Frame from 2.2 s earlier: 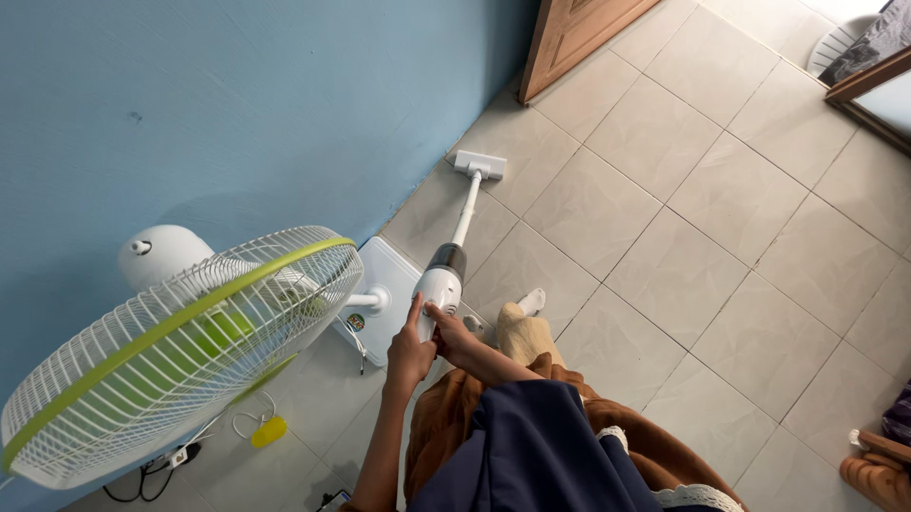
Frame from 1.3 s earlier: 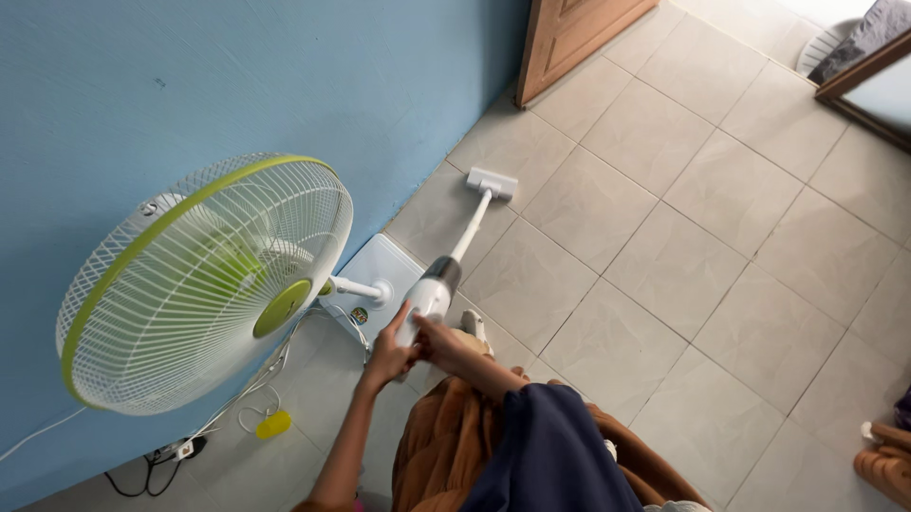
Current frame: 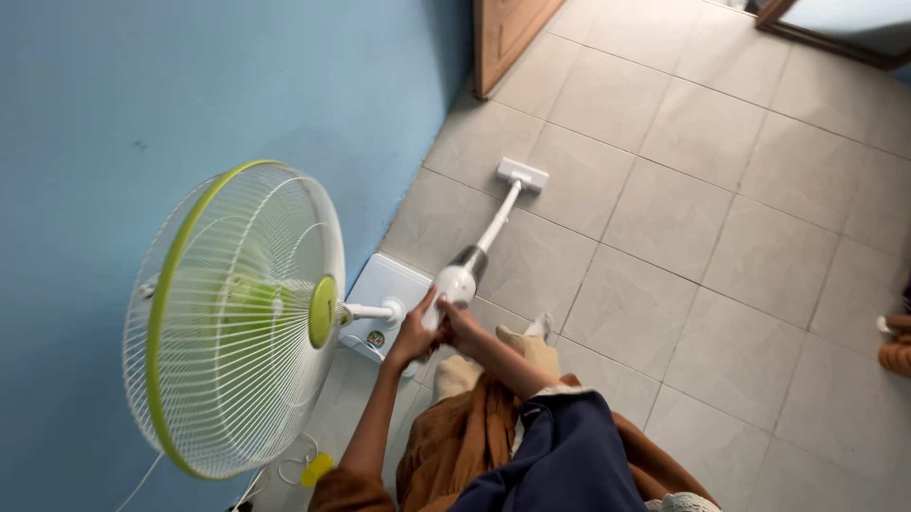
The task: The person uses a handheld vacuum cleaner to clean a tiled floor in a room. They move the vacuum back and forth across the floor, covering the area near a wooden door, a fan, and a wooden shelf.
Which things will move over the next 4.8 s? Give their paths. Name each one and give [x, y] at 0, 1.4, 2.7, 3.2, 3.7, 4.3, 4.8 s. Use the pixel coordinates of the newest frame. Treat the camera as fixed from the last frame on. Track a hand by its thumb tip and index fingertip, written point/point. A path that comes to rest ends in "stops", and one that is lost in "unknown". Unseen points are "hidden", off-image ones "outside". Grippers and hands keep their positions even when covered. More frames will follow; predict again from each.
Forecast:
white stick vacuum cleaner: [471, 260] [467, 263] [496, 274] [537, 250] [604, 208] [590, 262] [589, 303]
left hand: [442, 332]/[433, 281] [419, 330]/[428, 272] [436, 324]/[455, 269] [489, 299]/[500, 247] [581, 257]/[575, 211] [551, 319]/[560, 264] [546, 370]/[553, 305]
right hand: [442, 298]/[437, 317] [438, 287]/[421, 309] [450, 287]/[438, 303] [500, 274]/[487, 281] [577, 237]/[564, 246] [554, 289]/[539, 300] [548, 328]/[537, 340]

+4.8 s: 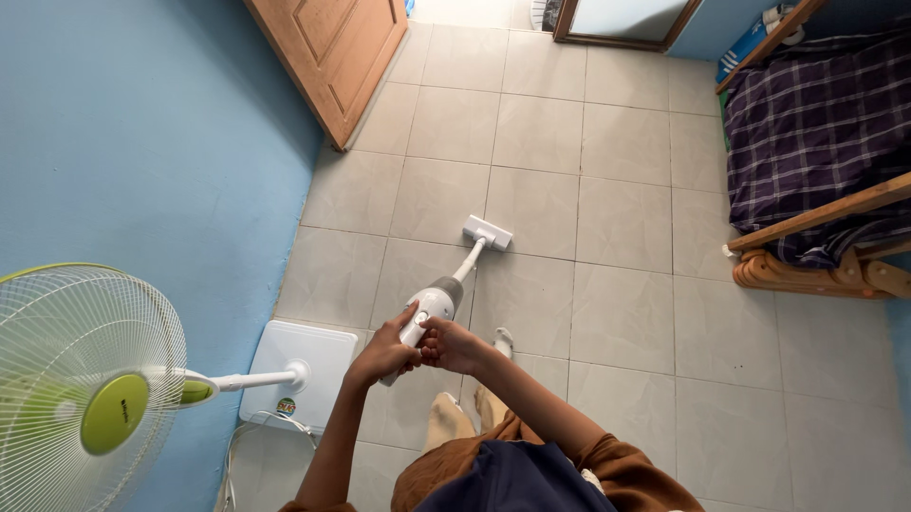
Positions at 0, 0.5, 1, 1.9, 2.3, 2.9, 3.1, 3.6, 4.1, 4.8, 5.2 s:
white stick vacuum cleaner: [448, 289] [498, 231] [506, 223] [482, 284] [520, 248] [560, 209] [550, 228] [543, 292] [578, 265] [633, 218] [622, 263]
left hand: [414, 360]/[415, 300] [479, 290]/[471, 243] [496, 283]/[484, 237] [447, 352]/[448, 293] [499, 311]/[490, 260] [551, 269]/[538, 221] [533, 287]/[523, 238] [510, 361]/[512, 302] [555, 330]/[548, 276] [632, 278]/[617, 232] [608, 330]/[601, 278]
right hand: [423, 323]/[417, 336] [482, 269]/[474, 279] [497, 259]/[490, 271] [459, 320]/[447, 330] [504, 288]/[491, 296] [551, 250]/[539, 259] [534, 265]/[522, 274] [517, 327]/[510, 341] [557, 303]/[541, 313] [620, 258]/[610, 270] [594, 310]/[580, 317]

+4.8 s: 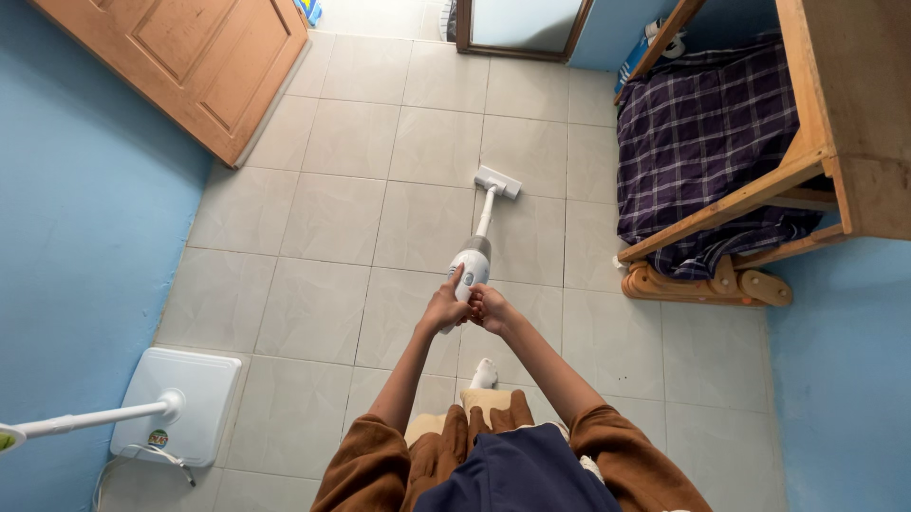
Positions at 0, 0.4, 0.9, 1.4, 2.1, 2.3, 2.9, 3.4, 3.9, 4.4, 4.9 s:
white stick vacuum cleaner: [477, 247] [458, 297] [428, 359] [485, 309] [492, 312] [492, 327] [550, 303] [538, 328] [563, 303] [511, 356] [524, 354]
left hand: [464, 312]/[458, 263] [427, 370]/[429, 314] [370, 451]/[391, 377] [455, 381]/[458, 326] [441, 382]/[463, 328] [440, 401]/[460, 344] [523, 364]/[528, 316] [503, 395]/[514, 344] [536, 364]/[545, 316] [450, 424]/[475, 366] [478, 427]/[489, 369]
right hand: [472, 286]/[463, 298] [435, 344]/[426, 350] [391, 401]/[385, 413] [465, 352]/[451, 359] [458, 349]/[450, 359] [456, 364]/[448, 376] [529, 335]/[515, 344] [515, 364]/[500, 371] [547, 335]/[529, 345] [468, 385]/[460, 394] [489, 391]/[473, 393]

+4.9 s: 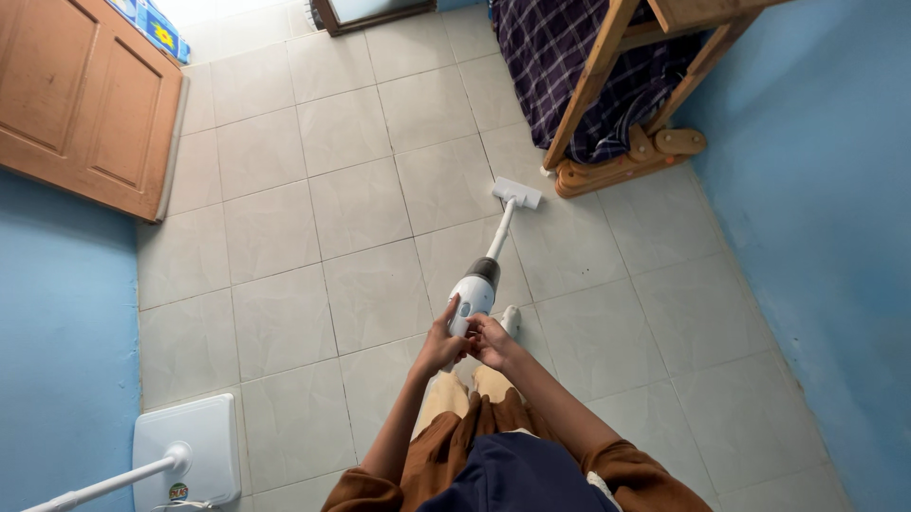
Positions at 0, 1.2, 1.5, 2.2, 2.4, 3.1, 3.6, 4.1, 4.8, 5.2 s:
white stick vacuum cleaner: [484, 270] [524, 331] [543, 304] [529, 346] [532, 339] [535, 328] [481, 369] [548, 325] [622, 249] [596, 278]
left hand: [463, 344]/[456, 294] [485, 425]/[487, 358] [512, 382]/[511, 322] [492, 426]/[491, 369] [492, 420]/[497, 362] [502, 407]/[502, 354] [425, 459]/[430, 389] [509, 400]/[512, 343] [594, 300]/[596, 259] [551, 336]/[560, 285]
right hand: [469, 317]/[458, 328] [487, 380]/[484, 392] [512, 350]/[503, 359] [489, 386]/[483, 398] [493, 377]/[489, 387] [500, 369]/[495, 380] [433, 408]/[429, 424] [516, 364]/[507, 372] [599, 283]/[586, 292] [553, 306]/[546, 318]

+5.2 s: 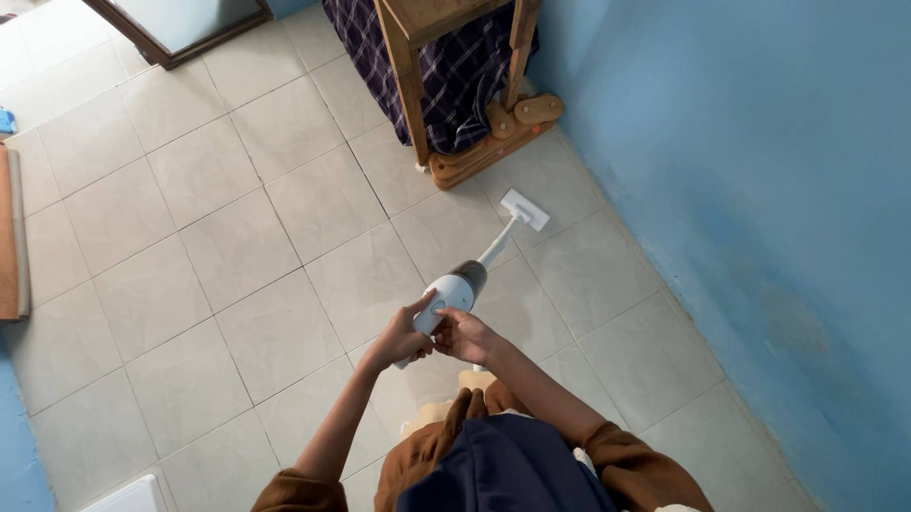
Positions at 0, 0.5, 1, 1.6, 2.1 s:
white stick vacuum cleaner: [470, 274] [522, 238] [455, 292] [363, 375] [369, 324]
left hand: [426, 345]/[433, 290] [498, 289]/[500, 247] [411, 358]/[415, 309] [337, 464]/[317, 416] [357, 402]/[340, 360]
right hand: [439, 309]/[435, 322] [506, 263]/[497, 274] [421, 320]/[415, 334] [330, 420]/[344, 439] [357, 362]/[365, 379]

